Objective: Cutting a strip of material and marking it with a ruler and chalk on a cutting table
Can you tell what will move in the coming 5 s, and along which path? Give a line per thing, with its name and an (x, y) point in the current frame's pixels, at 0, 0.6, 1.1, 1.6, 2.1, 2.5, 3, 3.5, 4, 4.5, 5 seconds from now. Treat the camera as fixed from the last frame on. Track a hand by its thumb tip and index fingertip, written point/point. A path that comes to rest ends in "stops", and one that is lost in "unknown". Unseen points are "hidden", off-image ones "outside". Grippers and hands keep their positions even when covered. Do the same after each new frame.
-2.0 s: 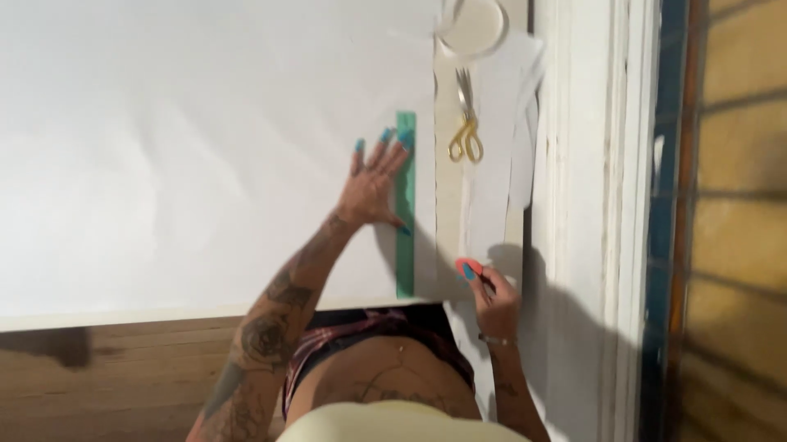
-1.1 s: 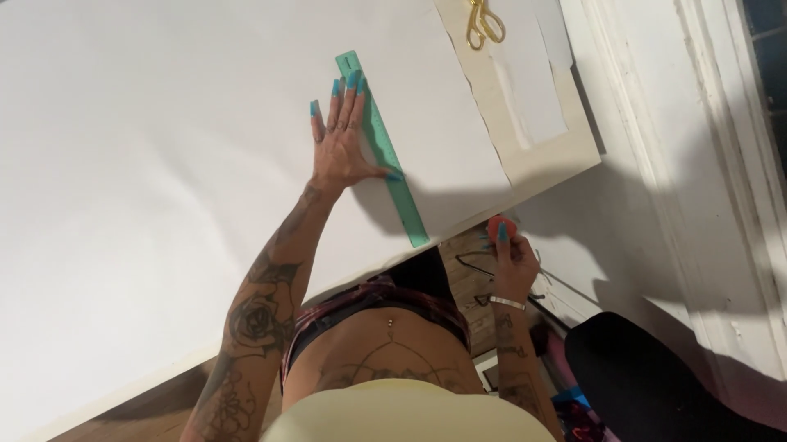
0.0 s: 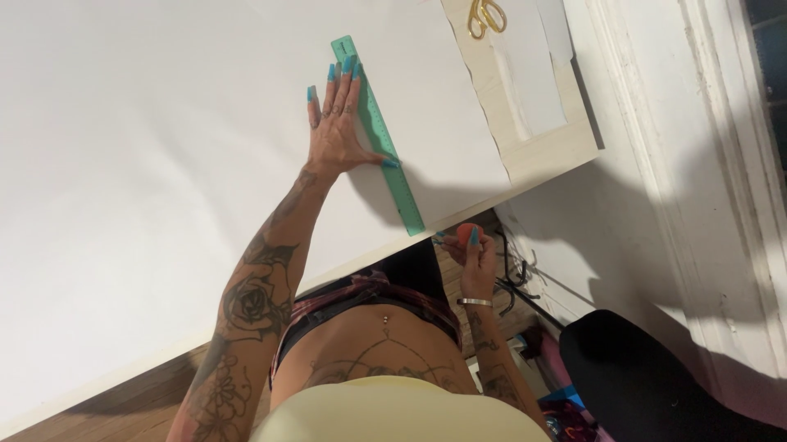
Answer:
orange-pink tailor's chalk: (469, 235) (500, 197) (497, 122) (479, 90) (504, 110) (505, 109) (502, 106) (500, 105) (501, 105) (498, 105) (478, 100)
right hand: (476, 235)/(465, 235) (510, 197)/(499, 200) (504, 122)/(496, 123) (483, 88)/(477, 92) (509, 105)/(497, 113) (510, 104)/(500, 111) (507, 100)/(496, 108) (505, 101)/(495, 108) (505, 100)/(496, 108) (503, 100)/(493, 110) (483, 97)/(476, 101)

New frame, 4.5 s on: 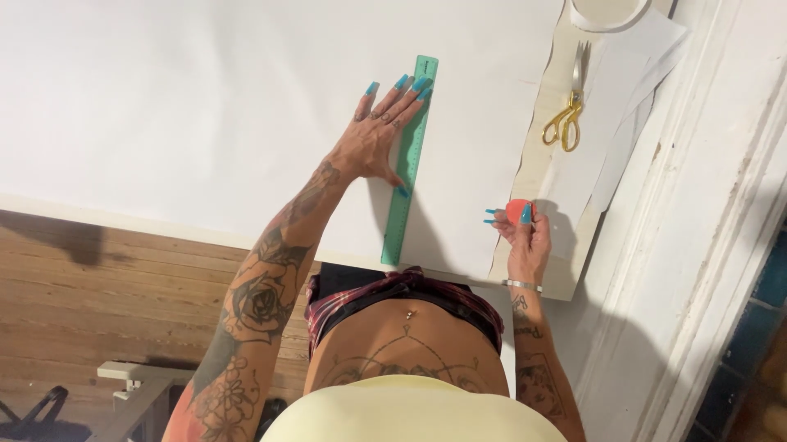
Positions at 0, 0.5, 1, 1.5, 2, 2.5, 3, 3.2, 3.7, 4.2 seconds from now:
orange-pink tailor's chalk: (520, 212) (507, 196) (474, 142) (462, 31) (507, 39) (462, 40) (436, 48) stops
right hand: (527, 212)/(514, 213) (513, 198)/(505, 196) (481, 142)/(479, 151) (467, 38)/(475, 35) (512, 43)/(518, 44) (470, 48)/(476, 39) (440, 53)/(450, 47) (438, 57)/(446, 49) stops

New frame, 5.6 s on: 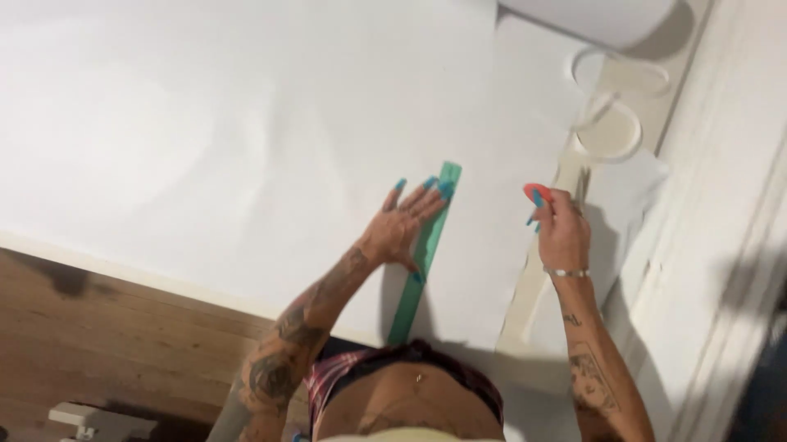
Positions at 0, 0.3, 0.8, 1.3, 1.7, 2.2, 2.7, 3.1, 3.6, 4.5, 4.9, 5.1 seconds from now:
green plastic ruler: (424, 253) (408, 254) (341, 226) (327, 226) stops
orange-pink tailor's chalk: (536, 193) (545, 311) (447, 333) (351, 338) (341, 343) (345, 341) (343, 341) (343, 337) (344, 335) (342, 329) (343, 320) (368, 308)
left hand: (413, 277)/(444, 202) (394, 275)/(428, 202) (329, 251)/(362, 175) (323, 255)/(347, 170) (323, 254)/(346, 170) (321, 254)/(343, 171) (318, 255)/(343, 174) stops
right hand: (539, 201)/(540, 198) (546, 320)/(547, 320) (442, 339)/(445, 335) (353, 348)/(358, 341) (342, 351)/(344, 351) (347, 351)/(349, 348) (345, 347)/(350, 348) (344, 344)/(349, 345) (345, 343)/(349, 345) (343, 334)/(346, 336) (343, 327)/(346, 327) (370, 315)/(370, 313)

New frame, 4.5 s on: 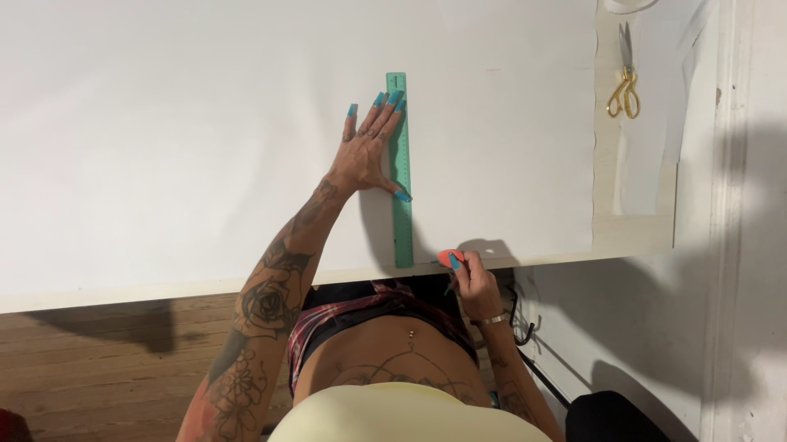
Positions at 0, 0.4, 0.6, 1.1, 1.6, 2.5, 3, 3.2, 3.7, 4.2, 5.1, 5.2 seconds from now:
green plastic ruler: (400, 169) (398, 170) (399, 169) (400, 164) (399, 159) (399, 162) (399, 162) (398, 160) (399, 161) (394, 164) (306, 166) (307, 167)
orange-pink tailor's chalk: (451, 258) (452, 247) (474, 225) (455, 55) (406, 58) (405, 60) (397, 61) (391, 60) (408, 45) (530, 197) (404, 257) (399, 259)
left hand: (405, 198)/(399, 113) (402, 199)/(397, 114) (401, 196)/(400, 112) (404, 192)/(401, 105) (398, 188)/(400, 102) (399, 196)/(400, 103) (395, 194)/(400, 104) (396, 191)/(400, 102) (396, 194)/(400, 106) (392, 191)/(393, 109) (313, 198)/(300, 108) (311, 198)/(300, 109)
right hand: (455, 261)/(457, 263) (456, 252)/(456, 253) (479, 229)/(477, 229) (457, 60)/(465, 56) (414, 60)/(419, 53) (413, 62)/(416, 56) (406, 62)/(408, 57) (398, 62)/(401, 56) (413, 48)/(415, 44) (534, 202)/(535, 197) (404, 264)/(401, 272) (400, 269)/(395, 276)

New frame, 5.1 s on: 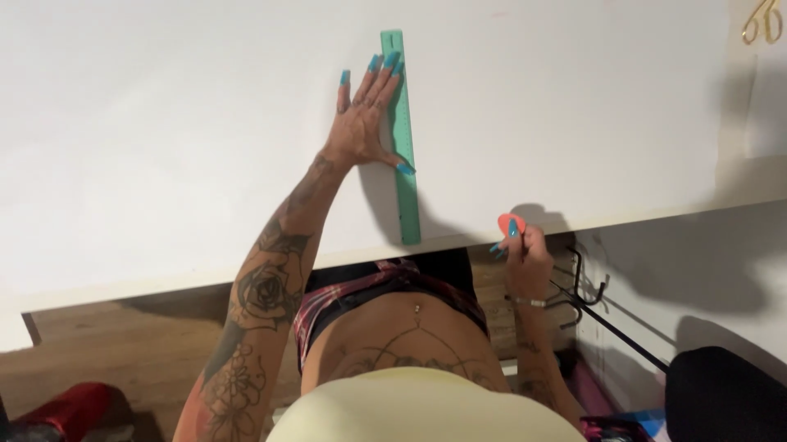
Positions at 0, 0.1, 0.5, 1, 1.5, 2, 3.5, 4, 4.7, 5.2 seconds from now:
orange-pink tailor's chalk: (512, 225) (506, 227) (508, 228) (503, 231) (504, 237) (496, 234) (470, 206) (467, 201) (479, 213) (496, 231)
left hand: (409, 170)/(394, 74) (406, 170)/(393, 75) (406, 171)/(390, 77) (406, 170)/(388, 76) (405, 168)/(388, 76) (404, 168)/(387, 76) (297, 261)/(281, 231) (246, 251)/(220, 230) (386, 197)/(360, 130) (404, 198)/(386, 115)
right hand: (514, 232)/(508, 241) (510, 237)/(502, 245) (512, 238)/(503, 242) (506, 237)/(500, 241) (507, 247)/(497, 255) (499, 243)/(492, 248) (475, 211)/(474, 214) (469, 207)/(471, 206) (482, 215)/(477, 222) (498, 236)/(495, 244)

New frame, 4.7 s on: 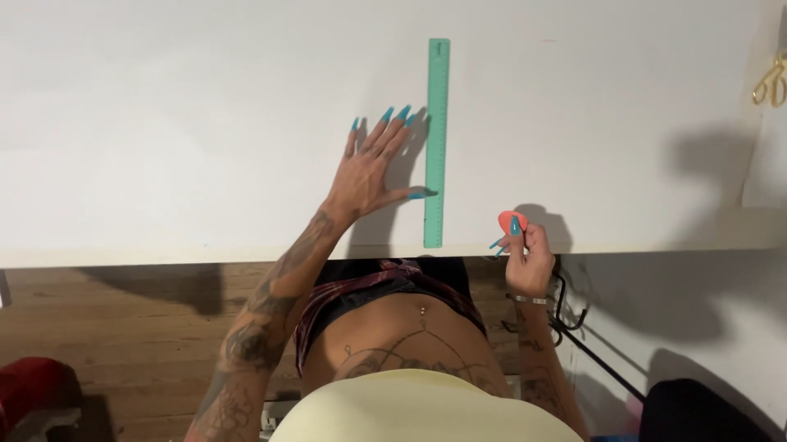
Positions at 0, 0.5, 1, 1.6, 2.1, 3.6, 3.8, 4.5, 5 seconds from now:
orange-pink tailor's chalk: (513, 222) (523, 243) (521, 239) (518, 240) (518, 238) (515, 242) (515, 242) (538, 175) (515, 5)
left hand: (427, 195)/(411, 126) (439, 199)/(434, 115) (445, 199)/(437, 114) (444, 195)/(439, 112) (446, 196)/(440, 113) (443, 196)/(439, 114) (441, 197)/(440, 114) (440, 200)/(445, 116) (452, 193)/(441, 110)
right hand: (516, 225)/(509, 231) (525, 247)/(520, 255) (523, 245)/(520, 249) (521, 244)/(517, 249) (522, 243)/(517, 248) (519, 247)/(515, 251) (518, 247)/(515, 250) (544, 185)/(545, 184) (520, 12)/(524, 8)

